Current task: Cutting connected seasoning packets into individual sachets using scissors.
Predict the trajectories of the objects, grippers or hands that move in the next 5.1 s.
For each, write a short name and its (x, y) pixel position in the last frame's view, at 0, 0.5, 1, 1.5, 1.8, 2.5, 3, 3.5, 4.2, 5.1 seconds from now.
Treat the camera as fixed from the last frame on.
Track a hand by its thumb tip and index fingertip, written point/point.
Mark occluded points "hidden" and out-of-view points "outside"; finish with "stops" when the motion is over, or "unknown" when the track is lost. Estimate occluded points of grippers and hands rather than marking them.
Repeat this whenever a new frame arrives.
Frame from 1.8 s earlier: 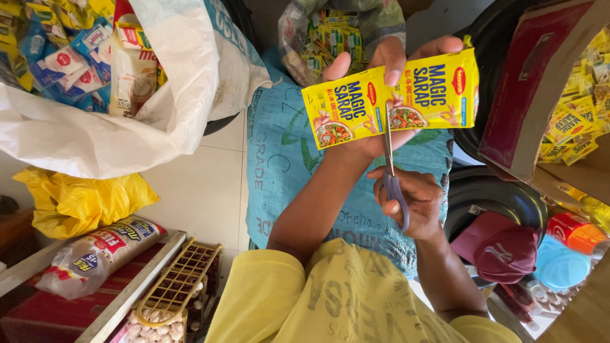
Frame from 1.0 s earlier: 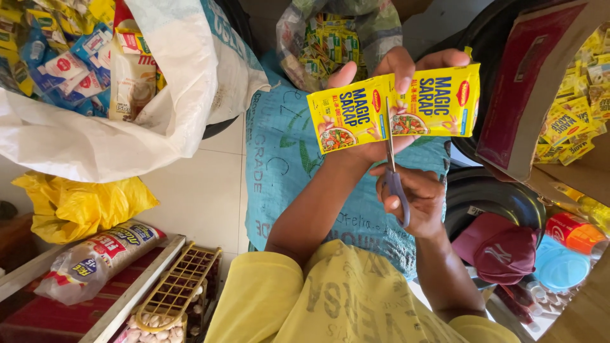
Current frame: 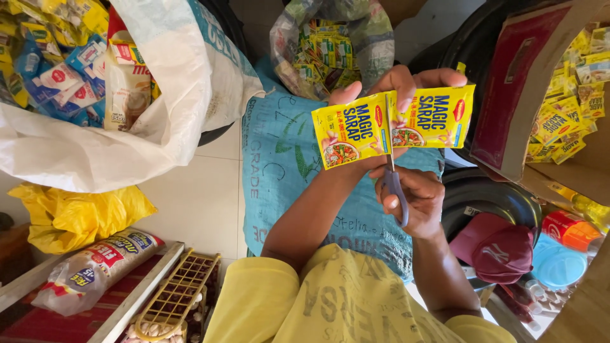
purple-handled scissors: (392, 171) (393, 168) (391, 171) (401, 162) (399, 158) (467, 142) outside (563, 162) (422, 135) (365, 184)
yellow Magic Sarap sachet pair: (393, 124) (394, 127) (388, 118) (400, 127) (399, 125) (450, 117) outside hidden hidden hidden
yellow Magic Sarap sachet pair: hidden hidden hidden hidden hidden hidden hidden (575, 81) (367, 104) (351, 101)
left hand: (359, 88)/(398, 111) (358, 93)/(399, 116) (354, 82)/(388, 105) (367, 96)/(403, 115) (366, 96)/(401, 113) (443, 101)/(436, 103) outside (575, 72)/(563, 65) (349, 74)/(390, 72) (298, 64)/(362, 70)
right hand: (384, 198)/(374, 177) (382, 196)/(376, 176) (385, 199)/(375, 179) (395, 187)/(382, 168) (390, 184)/(383, 168) (429, 155)/(447, 138) (593, 178)/(598, 169) (550, 160)/(539, 152) (388, 152)/(397, 134) (355, 214)/(351, 189)

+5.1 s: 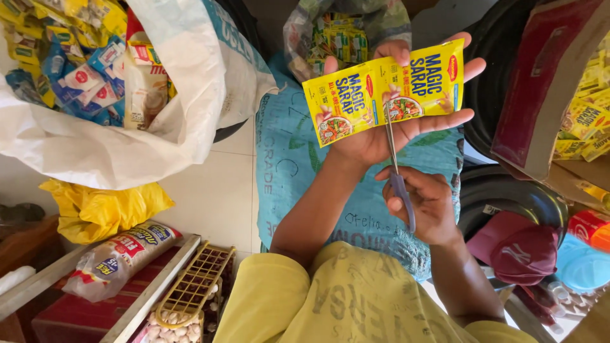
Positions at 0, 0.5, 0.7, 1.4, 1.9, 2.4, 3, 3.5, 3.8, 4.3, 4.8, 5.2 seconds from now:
purple-handled scissors: (396, 173) (396, 171) (395, 170) (394, 169) (392, 167) (389, 166) (395, 164) (397, 161) (394, 159) (400, 154) (403, 153) (405, 153)
yellow Magic Sarap sachet pair: (384, 92) (387, 92) (386, 92) (384, 91) (381, 89) (378, 89) (383, 95) (391, 98) (389, 97) (393, 107) (398, 107) (401, 109)
left hand: (334, 58)/(396, 62) (336, 63)/(396, 64) (334, 65)/(393, 63) (332, 61)/(391, 59) (329, 62)/(387, 65) (325, 62)/(384, 64) (332, 68)/(393, 66) (340, 72)/(399, 67) (339, 72)/(397, 65) (349, 80)/(408, 75) (354, 87)/(412, 74) (358, 90)/(415, 78)
right hand: (386, 202)/(380, 179) (388, 197)/(379, 174) (386, 196)/(378, 176) (386, 194)/(378, 175) (384, 191)/(377, 175) (380, 190)/(376, 175) (386, 189)/(381, 174) (389, 184)/(382, 171) (385, 183)/(380, 170) (394, 181)/(386, 167) stops

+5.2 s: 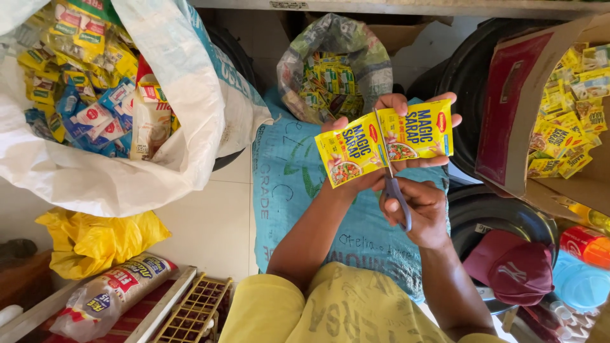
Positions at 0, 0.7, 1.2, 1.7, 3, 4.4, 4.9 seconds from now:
purple-handled scissors: (392, 178) (430, 168) (458, 154) (548, 165) (395, 137) (410, 129) (471, 101)
yellow Magic Sarap sachet pair: (384, 140) (377, 119) (404, 135) (508, 149) hidden hidden hidden
yellow Magic Sarap sachet pair: hidden hidden hidden hidden hidden (372, 57) (429, 111)
left hand: (346, 124)/(394, 114) (341, 102)/(374, 92) (357, 117)/(384, 100) (508, 158)/(504, 139) (370, 147)/(371, 143) (356, 90)/(360, 69) (396, 158)/(416, 115)
right hand: (386, 202)/(377, 190) (400, 189)/(416, 165) (416, 173)/(443, 150) (506, 168)/(545, 151) (384, 151)/(393, 137) (397, 141)/(405, 133) (429, 130)/(465, 99)

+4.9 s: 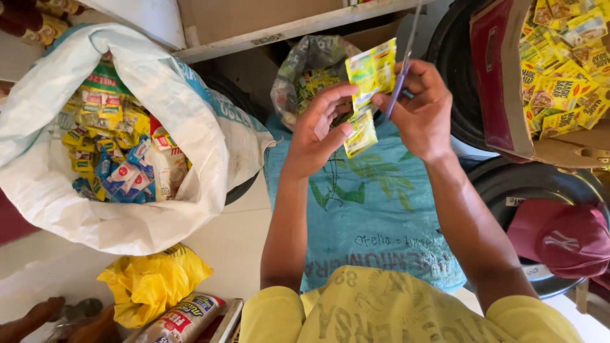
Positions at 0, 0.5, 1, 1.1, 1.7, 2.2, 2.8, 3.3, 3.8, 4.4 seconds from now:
purple-handled scissors: (403, 69) (372, 200) (363, 214) (361, 214) (361, 210) (360, 205) (359, 209) (359, 208) stops
yellow Magic Sarap sachet pair: (368, 86) (332, 126) (308, 134) (306, 135) (306, 139) (306, 138) (307, 142) stops
left hand: (351, 130)/(354, 91) (290, 132)/(306, 130) (268, 139)/(289, 130) (263, 144)/(289, 130) (269, 153)/(291, 136) (268, 146)/(291, 136) (281, 143)/(290, 137) (271, 162)/(288, 141) (266, 155)/(287, 140) (270, 167)/(286, 141)
right hand: (378, 102)/(397, 68) (346, 218)/(362, 156) (357, 243)/(351, 221) (357, 241)/(351, 222) (354, 236)/(351, 216) (353, 232)/(350, 212) (355, 235)/(350, 218) (355, 234)/(351, 216) stops

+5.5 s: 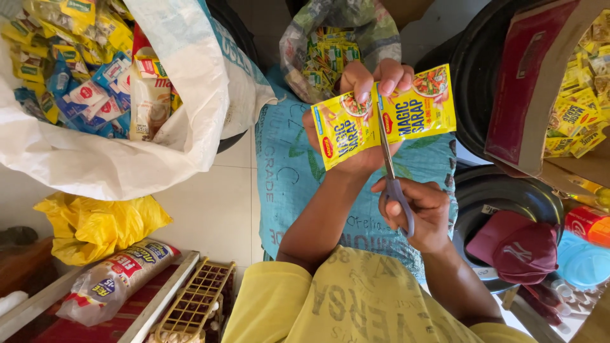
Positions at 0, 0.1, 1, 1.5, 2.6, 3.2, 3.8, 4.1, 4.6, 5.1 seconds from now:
purple-handled scissors: (392, 179) (393, 177) (401, 170) (449, 173) outside (523, 151) (385, 192) (373, 186) (375, 178) (374, 174)
yellow Magic Sarap sachet pair: (383, 115) (386, 119) (398, 120) (447, 113) hidden hidden hidden hidden hidden hidden
yellow Magic Sarap sachet pair: hidden hidden hidden hidden outside (459, 119) (381, 76) (361, 78) (364, 87) (365, 89)
left hand: (322, 110)/(358, 104) (326, 113)/(360, 108) (341, 108)/(369, 106) (445, 134)/(440, 123) outside (483, 125)/(483, 112) (350, 57)/(375, 50) (316, 54)/(347, 62) (319, 57)/(348, 74) (321, 59)/(348, 78)
right hand: (387, 205)/(376, 190) (388, 202)/(377, 187) (395, 198)/(385, 187) (418, 175)/(450, 144) (600, 157)/(585, 145) (467, 153)/(486, 146) (368, 215)/(366, 193) (360, 208)/(358, 191) (363, 200)/(361, 185) (362, 197)/(360, 181)

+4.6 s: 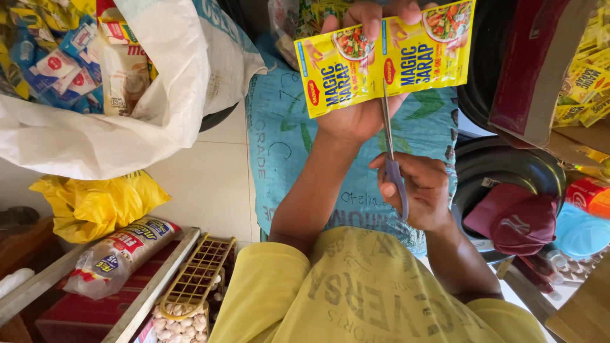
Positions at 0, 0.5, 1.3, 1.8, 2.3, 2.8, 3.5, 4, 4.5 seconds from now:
purple-handled scissors: (391, 160) (390, 155) (388, 154) (391, 151) (394, 143) (392, 140) (396, 137) (396, 135) (394, 130)
yellow Magic Sarap sachet pair: (384, 58) (385, 60) (380, 59) (386, 61) (391, 62) (390, 61) (394, 71) (394, 73) (395, 78)
left hand: (332, 23)/(366, 43) (334, 25)/(365, 47) (328, 27)/(358, 46) (333, 28)/(363, 47) (341, 30)/(370, 47) (336, 27)/(367, 46) (342, 36)/(374, 51) (339, 38)/(373, 55) (343, 37)/(374, 62)
right hand: (378, 184)/(375, 167) (377, 181)/(374, 163) (376, 179)/(373, 164) (380, 178)/(375, 160) (382, 169)/(376, 153) (378, 167)/(375, 152) (384, 164)/(379, 149) (383, 162)/(380, 148) (382, 158)/(379, 147)

